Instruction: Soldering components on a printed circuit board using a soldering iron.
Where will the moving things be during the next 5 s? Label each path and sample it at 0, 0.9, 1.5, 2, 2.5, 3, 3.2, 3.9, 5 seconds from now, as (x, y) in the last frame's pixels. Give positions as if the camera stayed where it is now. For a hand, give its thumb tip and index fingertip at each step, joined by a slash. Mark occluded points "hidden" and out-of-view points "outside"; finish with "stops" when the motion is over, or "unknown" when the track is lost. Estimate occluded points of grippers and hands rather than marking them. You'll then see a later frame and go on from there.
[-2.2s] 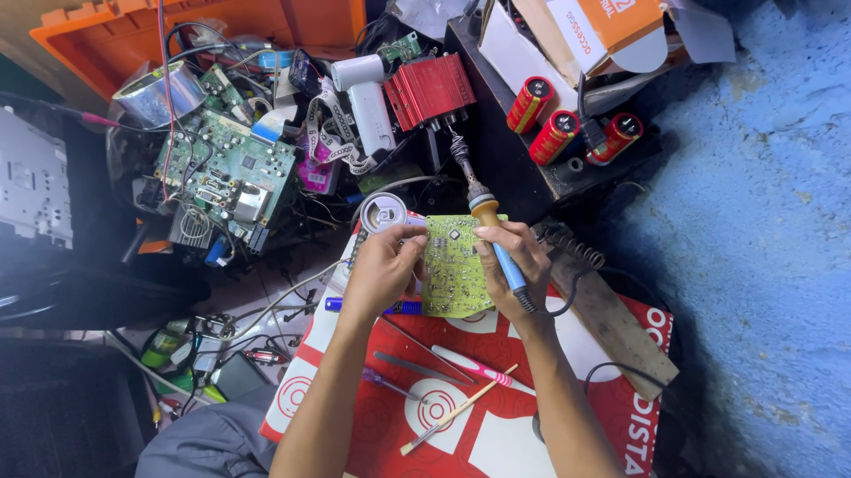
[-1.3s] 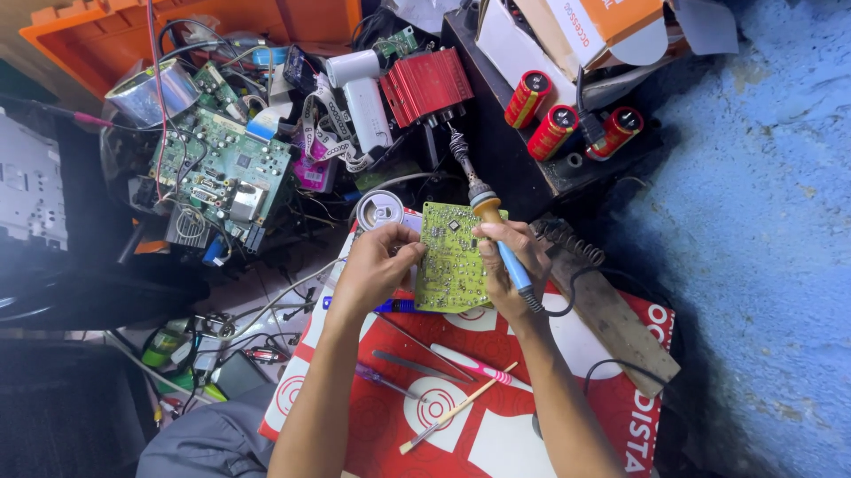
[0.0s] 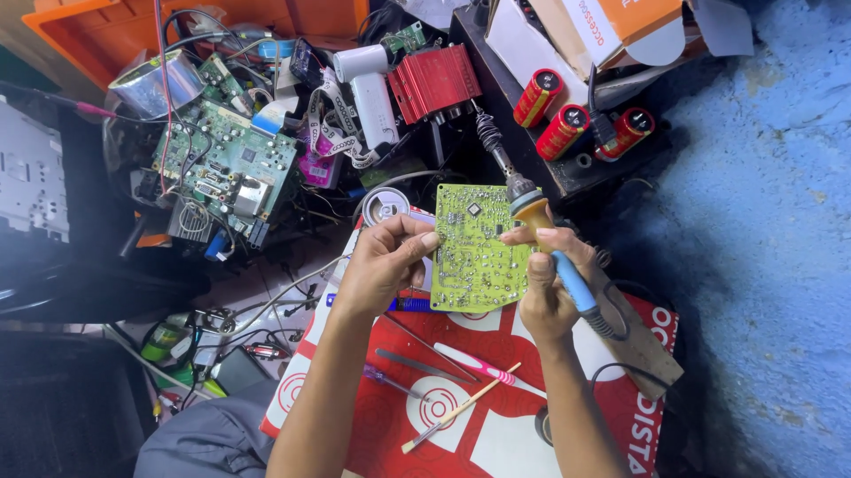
yellow-green printed circuit board: (483, 247) (484, 248) (479, 238) (481, 238) (482, 239) (481, 239) (482, 239) (482, 239) (475, 219)
soldering iron with blue and yellow handle: (535, 215) (533, 209) (527, 197) (528, 200) (529, 200) (529, 200) (530, 199) (529, 199) (549, 186)
right hand: (540, 259)/(540, 237) (547, 248)/(544, 225) (552, 235)/(545, 210) (558, 237)/(550, 212) (561, 234)/(551, 208) (562, 232)/(552, 207) (563, 232)/(554, 207) (560, 228)/(550, 206) (561, 227)/(564, 201)

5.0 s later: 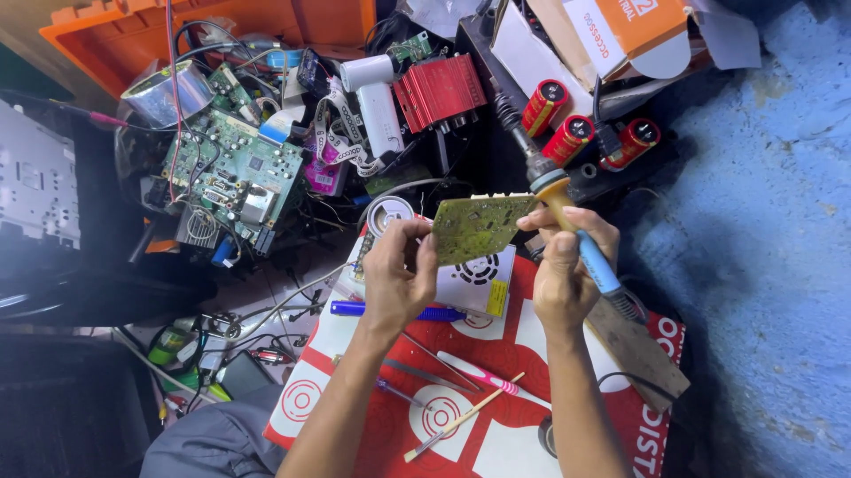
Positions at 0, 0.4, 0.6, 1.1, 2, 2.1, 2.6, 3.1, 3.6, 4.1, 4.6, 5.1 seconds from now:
soldering iron with blue and yellow handle: (555, 195) (570, 192) (574, 193) (577, 192) (569, 194) (569, 195) (575, 195) stops
left hand: (430, 236)/(433, 234) (447, 254)/(446, 248) (447, 254)/(451, 256) (461, 274)/(465, 276) (446, 262)/(454, 259) (448, 262)/(455, 260) (453, 270)/(460, 275) (455, 271)/(458, 280) (452, 266)/(455, 272) (455, 264)/(459, 276) (460, 261)/(466, 267) (457, 253)/(454, 260)
right hand: (566, 236)/(569, 211) (581, 236)/(585, 211) (587, 234)/(592, 209) (600, 231)/(601, 204) (595, 230)/(594, 205) (598, 230)/(594, 205) (604, 235)/(602, 208) stops

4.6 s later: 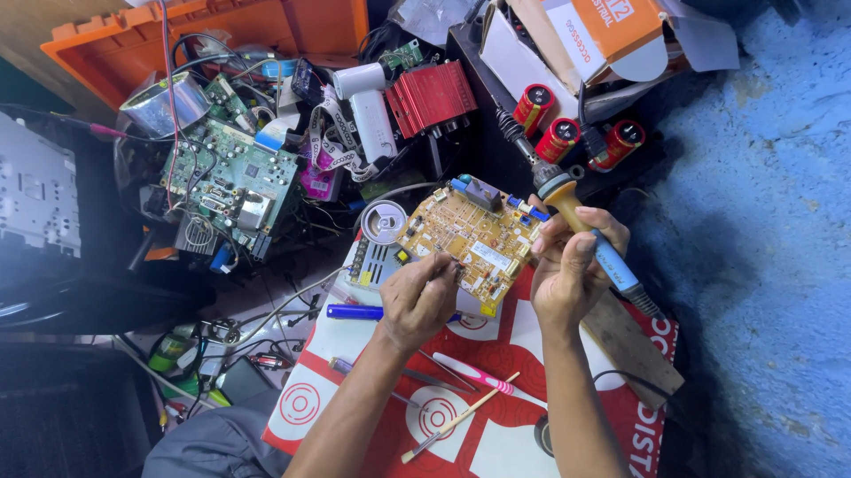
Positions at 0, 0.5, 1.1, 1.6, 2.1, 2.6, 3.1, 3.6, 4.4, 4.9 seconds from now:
yellow-green printed circuit board: (472, 242) (484, 240) (478, 243) (477, 247) (470, 253) (465, 254) (467, 253) (475, 251) (486, 245) (497, 254)
soldering iron with blue and yellow handle: (562, 198) (565, 197) (567, 195) (562, 196) (560, 199) (554, 213) (559, 225) (600, 226) (576, 212) (574, 214)
left hand: (453, 265)/(459, 270) (451, 256)/(447, 263) (439, 247)/(433, 251) (433, 238)/(430, 250) (441, 241)/(436, 254) (431, 248)/(431, 258) (431, 244)/(433, 254) (430, 238)/(432, 252) (439, 245)/(441, 255) (445, 248)/(448, 258)
right hand: (594, 233)/(589, 207) (593, 238)/(592, 213) (590, 237)/(593, 212) (588, 239)/(589, 213) (588, 237)/(583, 212) (589, 226)/(581, 209) (608, 227)/(585, 217) (661, 238)/(629, 217) (620, 250)/(610, 218) (617, 256)/(614, 222)

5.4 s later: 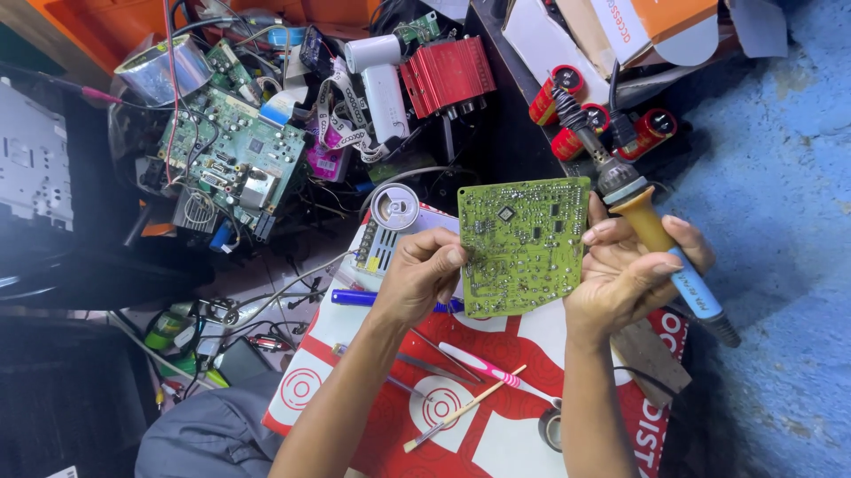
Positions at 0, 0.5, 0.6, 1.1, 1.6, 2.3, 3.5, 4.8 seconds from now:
yellow-green printed circuit board: (521, 246) (510, 237) (510, 235) (517, 233) (514, 232) (498, 228) (507, 235) (506, 230)
soldering iron with blue and yellow handle: (636, 208) (634, 206) (642, 205) (647, 206) (641, 205) (621, 202) (658, 206) (632, 190)
left hand: (463, 251)/(462, 261) (456, 238)/(462, 238) (459, 238)/(465, 237) (461, 242)/(462, 241) (456, 239)/(455, 240) (439, 231)/(436, 232) (440, 236)/(437, 238) (440, 235)/(437, 241)
right hand: (675, 260)/(672, 224) (661, 265)/(677, 222) (663, 264)/(683, 223) (670, 263)/(691, 225) (666, 262)/(687, 222) (649, 258)/(668, 217) (696, 273)/(705, 221) (655, 244)/(661, 208)

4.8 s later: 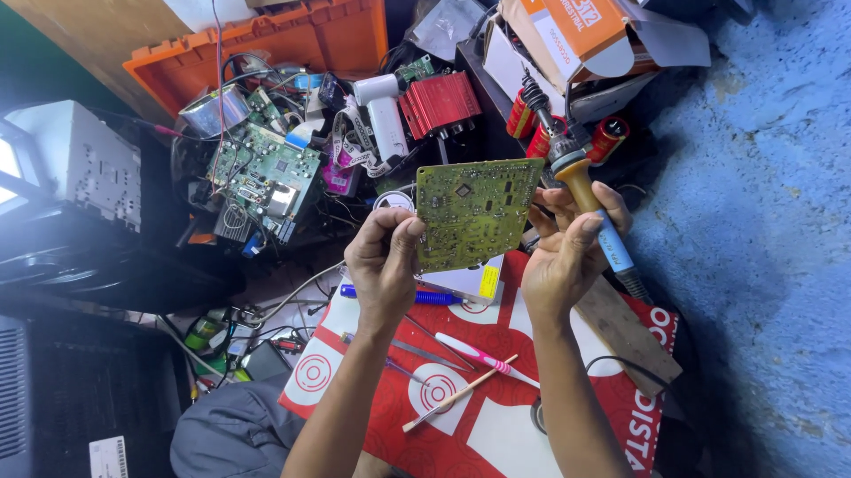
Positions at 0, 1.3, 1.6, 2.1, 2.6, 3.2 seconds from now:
yellow-green printed circuit board: (473, 214) (459, 244) (460, 240) (463, 241) stops
soldering iron with blue and yellow handle: (576, 177) (551, 186) (538, 204) (529, 241) (534, 241) (563, 236)
left hand: (419, 220)/(418, 227) (425, 248)/(425, 246) (423, 247)/(424, 240) (426, 251)/(425, 238) (424, 251)/(424, 238) (429, 256)/(433, 252)
right hand: (597, 219)/(603, 191) (588, 211)/(578, 191) (569, 220)/(564, 205) (544, 255)/(549, 242) (561, 250)/(550, 241) (598, 252)/(584, 238)

